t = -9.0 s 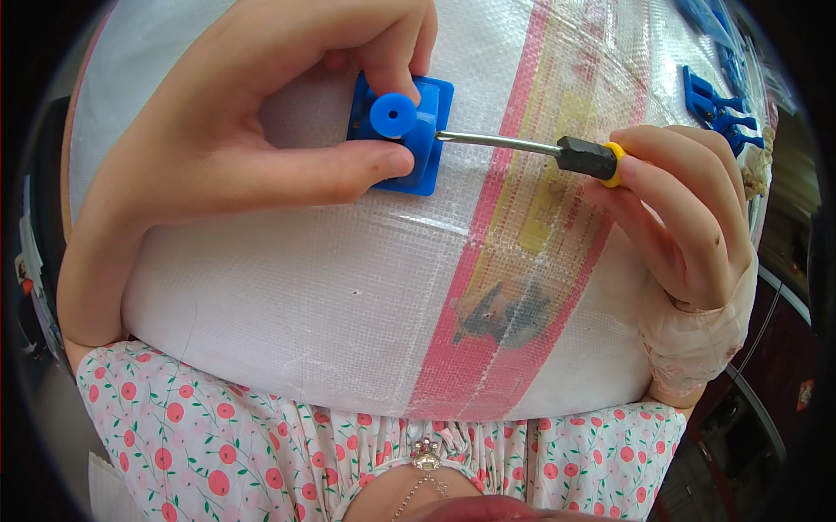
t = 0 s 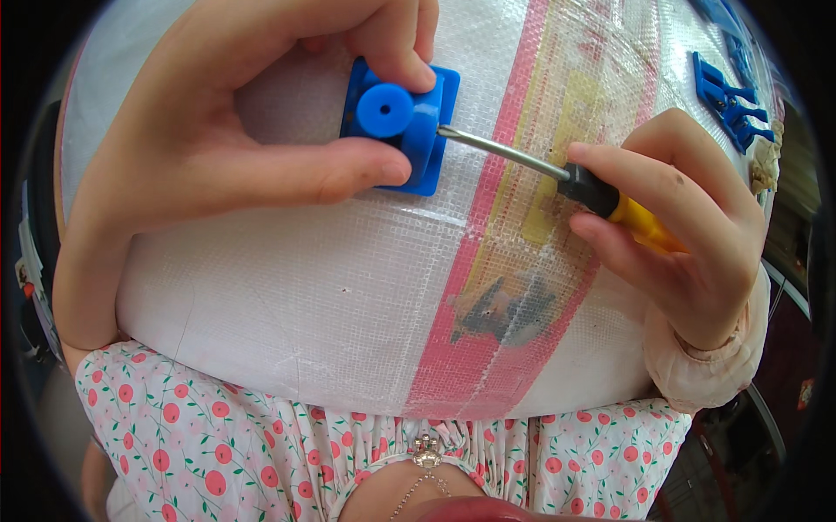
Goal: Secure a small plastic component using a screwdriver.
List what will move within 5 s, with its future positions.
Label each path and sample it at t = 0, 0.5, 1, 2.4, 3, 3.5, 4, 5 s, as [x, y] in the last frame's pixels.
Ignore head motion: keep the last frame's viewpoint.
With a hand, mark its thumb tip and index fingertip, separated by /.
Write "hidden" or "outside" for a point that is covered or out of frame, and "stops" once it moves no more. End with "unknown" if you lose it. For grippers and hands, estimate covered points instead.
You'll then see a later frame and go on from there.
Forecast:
blue plastic component with square base and knob: hidden hidden [401, 126] [438, 77] [433, 74] [438, 69] [429, 69] [417, 56]
screwdriver with yellow and black handle: [577, 183] [560, 196] [565, 202] [587, 163] [584, 162] [585, 146] [573, 143] [550, 131]
right hand: [594, 229]/[583, 154] [571, 248]/[559, 166] [583, 253]/[567, 176] [599, 187]/[575, 135] [592, 192]/[579, 151] [585, 170]/[596, 142] [577, 168]/[585, 145] [548, 165]/[546, 107]

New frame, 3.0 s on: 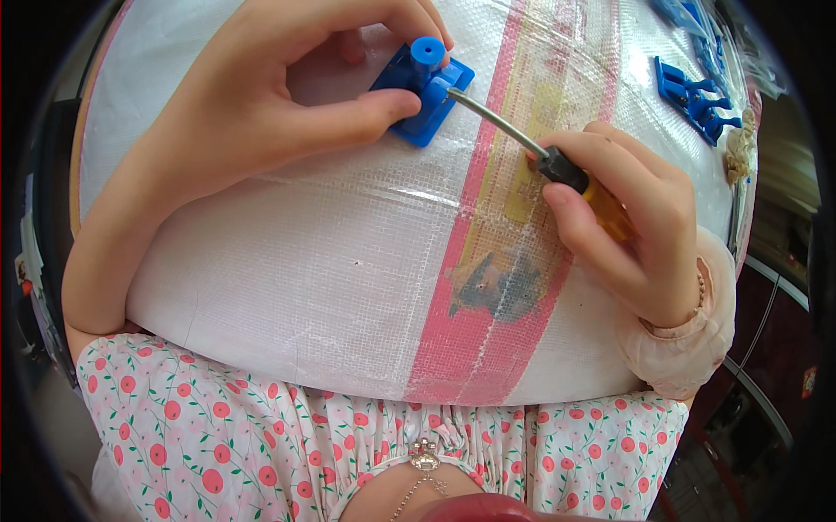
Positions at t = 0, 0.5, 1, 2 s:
blue plastic component with square base and knob: [423, 94] [427, 90] [420, 90] [411, 80]
screwdriver with yellow and black handle: [554, 163] [556, 150] [546, 149] [523, 138]
left hand: [396, 121]/[425, 74] [405, 125]/[422, 72] [397, 126]/[410, 77] [377, 98]/[382, 55]
right hand: [563, 189]/[548, 153] [558, 172]/[564, 145] [551, 171]/[555, 149] [523, 168]/[519, 118]

